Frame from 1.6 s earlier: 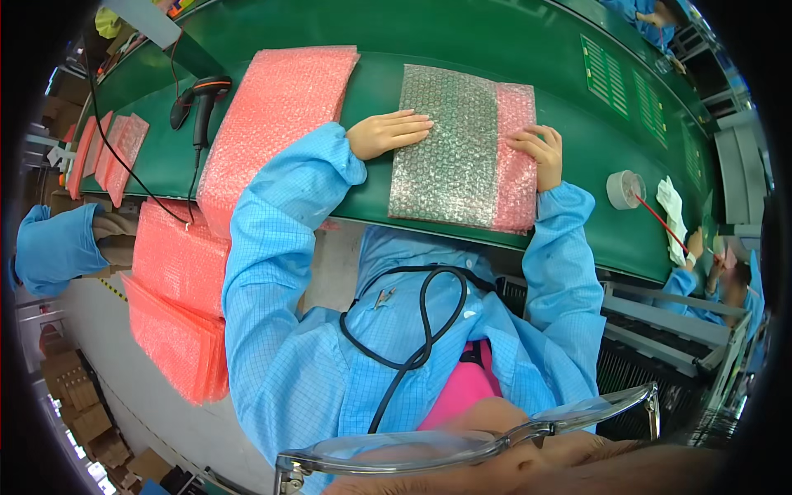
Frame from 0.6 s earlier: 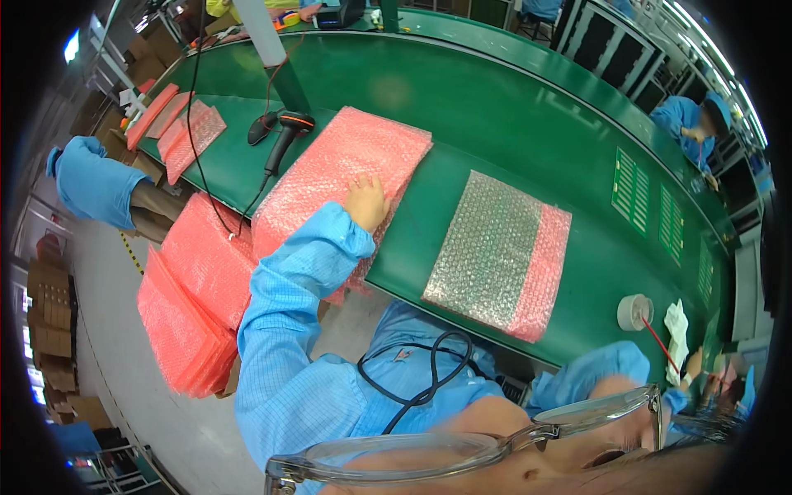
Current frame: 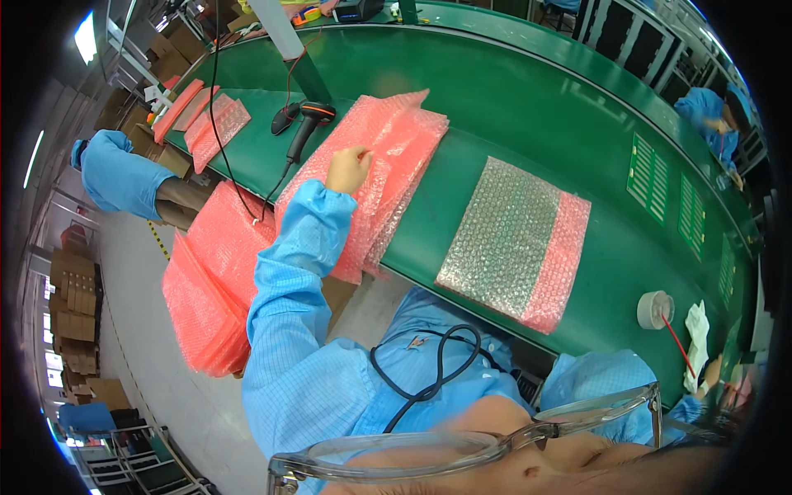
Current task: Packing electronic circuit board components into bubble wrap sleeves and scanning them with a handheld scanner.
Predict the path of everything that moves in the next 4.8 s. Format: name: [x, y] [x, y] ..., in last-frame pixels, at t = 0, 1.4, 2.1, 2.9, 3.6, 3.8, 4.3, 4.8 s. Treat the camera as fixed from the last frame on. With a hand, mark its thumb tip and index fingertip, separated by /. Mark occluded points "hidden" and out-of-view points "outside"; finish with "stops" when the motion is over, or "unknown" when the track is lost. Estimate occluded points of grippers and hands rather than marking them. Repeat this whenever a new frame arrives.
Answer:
handheld barcode scanner: [307, 126] [307, 126] [314, 103] [594, 92] [604, 110] [612, 113] [645, 179] [475, 34]
pink bubble wrap sleeve: [353, 173] [467, 233] stops
left hand: [372, 154]/[367, 152] [458, 136]/[454, 117] [304, 124]/[291, 118] [584, 102]/[574, 88] [592, 116]/[588, 103] [600, 119]/[596, 106] [632, 178]/[636, 163] [440, 42]/[448, 18]
right hand: [615, 453]/[647, 462] [661, 351]/[682, 330] [674, 299]/[684, 279] [557, 217]/[563, 217] [553, 221]/[557, 219] [551, 221]/[554, 218] [552, 218]/[556, 216] [616, 200]/[618, 200]

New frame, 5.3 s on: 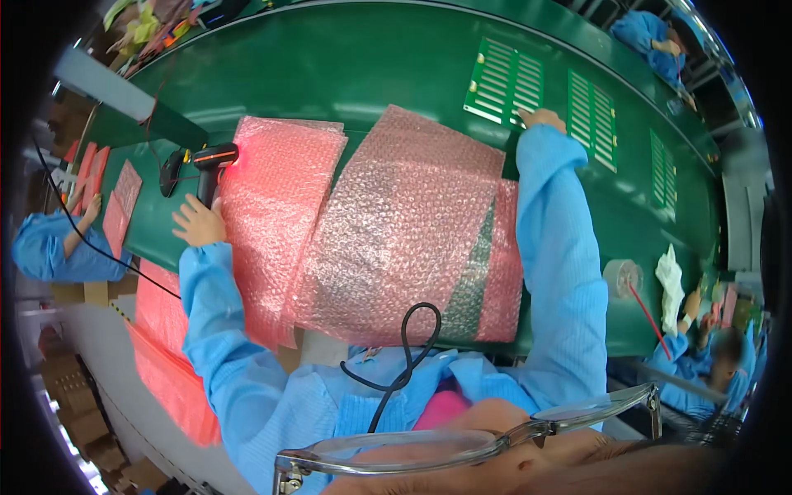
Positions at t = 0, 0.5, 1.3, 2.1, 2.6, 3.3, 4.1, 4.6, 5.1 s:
pink bubble wrap sleeve: [398, 229] [407, 205] [412, 216] [407, 203] [463, 222] [439, 234] [422, 264] [432, 268] [424, 287]
green circuit board panel: [505, 84] [486, 74] [534, 297] [523, 299] [481, 257] [420, 261] [401, 297] [402, 317] [401, 315]
left hand: [223, 199]/[196, 189] [443, 271]/[438, 253] [430, 201]/[431, 190] [416, 250]/[456, 212] [480, 269]/[517, 227] [372, 184]/[364, 177] [366, 209]/[375, 202] [359, 237]/[369, 227] [361, 253]/[358, 247]
right hand: [518, 111]/[538, 119] [498, 89]/[503, 92] [570, 329]/[569, 294] [566, 292]/[554, 261] [500, 266]/[503, 236] [431, 319]/[430, 276] [494, 226]/[488, 216] [498, 265]/[493, 248] [524, 240]/[510, 209]

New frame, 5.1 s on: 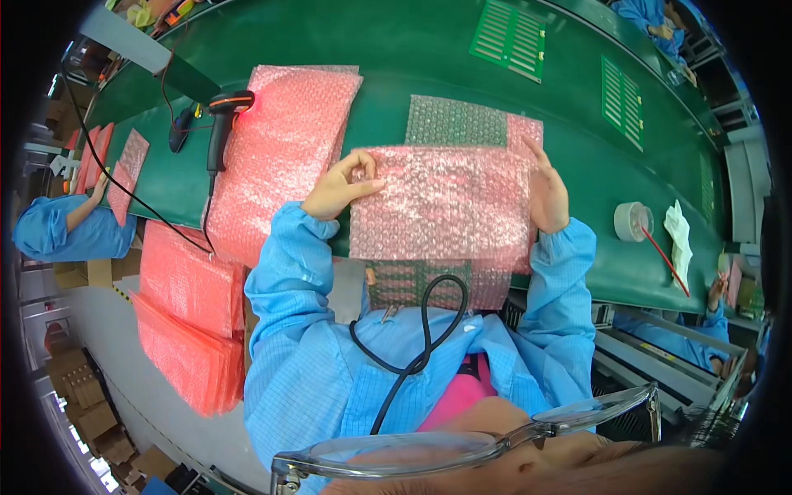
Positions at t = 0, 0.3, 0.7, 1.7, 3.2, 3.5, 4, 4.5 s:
handheld barcode scanner: [224, 120] [224, 120] [224, 120] [224, 120] [217, 114] outside [561, 29] [555, 3]
pink bubble wrap sleeve: [441, 223] [436, 229] [446, 140] [520, 143] [468, 183] stops
green circuit board panel: [421, 241] [419, 244] [418, 146] [482, 160] [450, 198] stops
left hand: [377, 182]/[374, 177] [374, 225]/[360, 186] [332, 201]/[340, 164] [429, 93]/[436, 46] [216, 142]/[199, 145] [343, 21]/[322, 2] [547, 39]/[538, 24] [532, 10]/outside
right hand: [538, 167]/[521, 140] [482, 246]/[480, 224] [565, 215]/[552, 194] [591, 169]/[587, 152] [523, 159]/[524, 142] [488, 174]/[483, 158] [479, 189]/[476, 164] [481, 183]/[477, 161]

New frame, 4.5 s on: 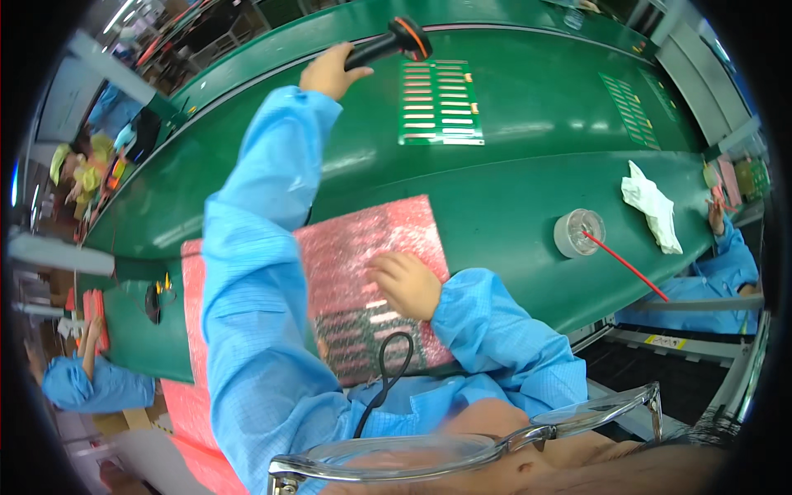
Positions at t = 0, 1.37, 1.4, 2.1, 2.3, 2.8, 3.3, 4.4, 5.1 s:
handheld barcode scanner: [392, 43] [168, 288] stops
pink bubble wrap sleeve: [196, 303] [230, 301] [230, 300] [299, 230] [312, 236] [163, 344] [369, 241] [404, 267] [387, 293]
green circuit board panel: [439, 103] [401, 100] [403, 100] [487, 266] [491, 303] [502, 320] [488, 322] [350, 342] [337, 363]
left hand: [369, 71]/[351, 53] [239, 321]/[232, 330] [234, 321]/[229, 333] [296, 231]/[287, 253] [288, 175]/[284, 205] unknown
right hand: [386, 288]/[371, 273] [440, 107]/[437, 103] [444, 108]/[441, 103] [532, 307]/[529, 272] [552, 337]/[546, 298] [549, 355]/[536, 312] [545, 352]/[533, 314] [396, 360]/[384, 332] [410, 380]/[408, 376]

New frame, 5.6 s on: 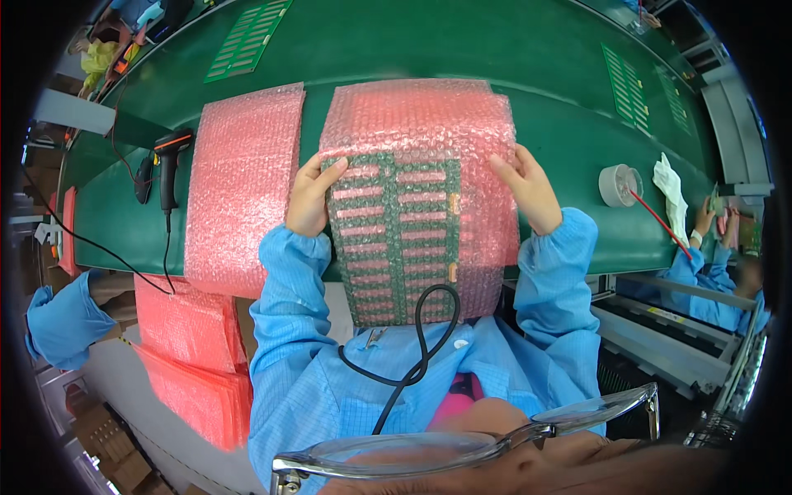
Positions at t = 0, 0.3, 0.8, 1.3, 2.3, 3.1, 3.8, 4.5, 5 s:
bubble-wrapped circuit boards: hidden hidden hidden hidden hidden hidden [441, 185] [218, 242] [82, 301]
pink bubble wrap sleeve: [433, 97] [433, 97] [433, 97] [433, 97] [433, 97] [433, 151] [431, 196] [201, 263] [82, 299]
green circuit board panel: [427, 202] [427, 202] [427, 202] [427, 202] hidden hidden [444, 187] [208, 269] [84, 300]
pink bubble wrap sleeve: [421, 204] [417, 201] [421, 227] [417, 235] [428, 162] [429, 169] [470, 164] [214, 241] [79, 297]
green circuit board panel: [396, 235] [396, 232] [398, 244] [395, 255] [408, 165] [409, 172] [470, 164] [209, 264] [81, 300]
left hand: [341, 162]/[346, 151] [342, 164]/[346, 147] [323, 185]/[335, 190] [352, 251]/[340, 213] [358, 176]/[375, 161] [355, 172]/[351, 153] [454, 306]/[368, 196] [204, 316]/[193, 285] [90, 303]/[95, 321]
right hand: [495, 160]/[493, 147] [484, 155]/[478, 136] [498, 178]/[487, 186] [475, 251]/[470, 221] [496, 148]/[487, 148] [521, 168]/[514, 153] [493, 220]/[477, 186] [304, 219]/[285, 187] [315, 265]/[271, 243]

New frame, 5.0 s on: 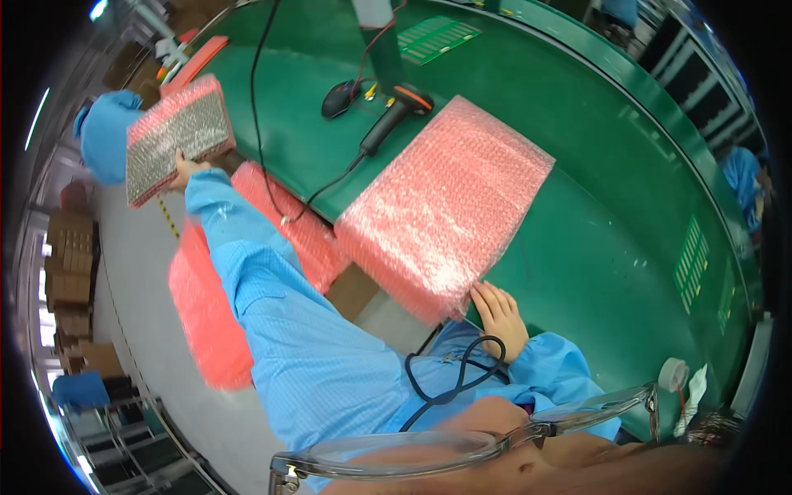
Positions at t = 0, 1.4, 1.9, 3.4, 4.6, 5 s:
bubble-wrapped circuit boards: [179, 146] [258, 121] [258, 121] hidden hidden hidden
pink bubble wrap sleeve: [179, 144] [258, 118] [258, 118] hidden hidden hidden
green circuit board panel: [179, 146] [258, 118] [258, 118] hidden hidden hidden
pink bubble wrap sleeve: [179, 140] [257, 114] [257, 114] hidden hidden hidden
green circuit board panel: [179, 145] [257, 114] [257, 114] hidden hidden hidden
stack of pink bubble wrap sleeves: [295, 229] [295, 229] [255, 251] [448, 469] [478, 211] [484, 209]
left hand: [181, 154]/[169, 174] [308, 292]/[292, 260] [240, 276]/[226, 258] [162, 434]/[149, 363] [410, 239]/[377, 205] [461, 239]/[457, 223]
right hand: [487, 329]/[476, 291] [486, 315]/[473, 285] [488, 314]/[473, 283] [457, 326]/[389, 326] [499, 238]/[509, 222] [537, 264]/[550, 244]

